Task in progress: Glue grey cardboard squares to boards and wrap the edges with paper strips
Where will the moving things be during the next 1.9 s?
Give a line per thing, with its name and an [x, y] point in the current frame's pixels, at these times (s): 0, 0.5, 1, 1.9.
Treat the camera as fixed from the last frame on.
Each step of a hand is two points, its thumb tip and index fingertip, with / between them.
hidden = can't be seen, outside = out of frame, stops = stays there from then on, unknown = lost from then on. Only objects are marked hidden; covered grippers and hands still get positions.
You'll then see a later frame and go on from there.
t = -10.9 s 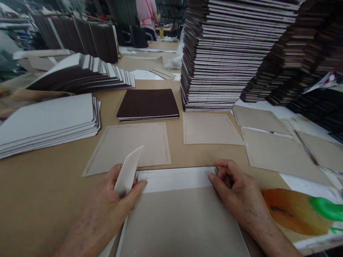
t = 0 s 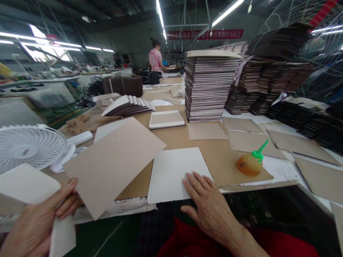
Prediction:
bunch of white paper strips: hidden hidden [75, 188] [123, 186]
grey cardboard square: hidden hidden [146, 177] [181, 199]
white board: [178, 173] [179, 176] [190, 184] [190, 184]
right hand: [185, 209]/[183, 181] [188, 202]/[183, 190] [219, 193]/[215, 175] [217, 190]/[215, 174]

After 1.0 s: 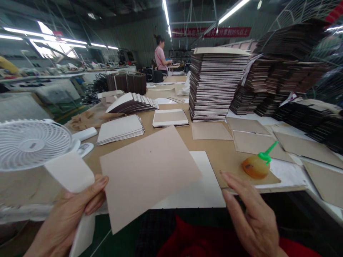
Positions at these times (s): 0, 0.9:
bunch of white paper strips: [78, 184] [125, 183]
grey cardboard square: [148, 176] [183, 199]
left hand: [107, 179]/[93, 200] [145, 183]/[143, 177]

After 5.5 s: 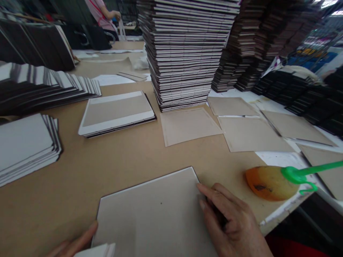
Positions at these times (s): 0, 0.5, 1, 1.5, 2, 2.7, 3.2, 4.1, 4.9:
bunch of white paper strips: hidden hidden [92, 256] outside outside outside outside outside outside
grey cardboard square: [154, 221] [152, 225] [153, 237] [152, 249] [159, 252] stops
amber glue bottle with green nozzle: [271, 183] [271, 183] [271, 183] [271, 183] [271, 183] [268, 185] [257, 224] [120, 207] [73, 211]
right hand: [205, 202]/[194, 188] [201, 205]/[195, 186] [197, 209]/[192, 193] [213, 236]/[195, 209] [205, 250]/[198, 217] [276, 204]/[285, 176] outside/[257, 213] outside/[100, 210] outside/[47, 225]

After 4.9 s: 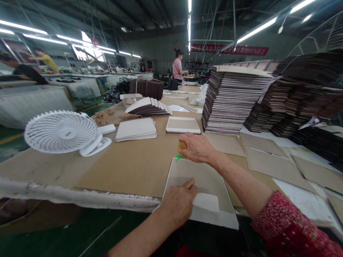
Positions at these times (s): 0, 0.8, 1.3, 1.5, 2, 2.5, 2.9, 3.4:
amber glue bottle with green nozzle: [183, 146] [188, 146] [193, 146] [185, 146] [196, 147] [191, 147] [212, 151] [203, 150]
right hand: [180, 150]/[182, 145] [187, 149]/[188, 145] [191, 149]/[192, 145] [185, 149]/[185, 144] [196, 150]/[196, 145] [192, 150]/[192, 146] [212, 152]/[213, 148] [203, 153]/[204, 149]

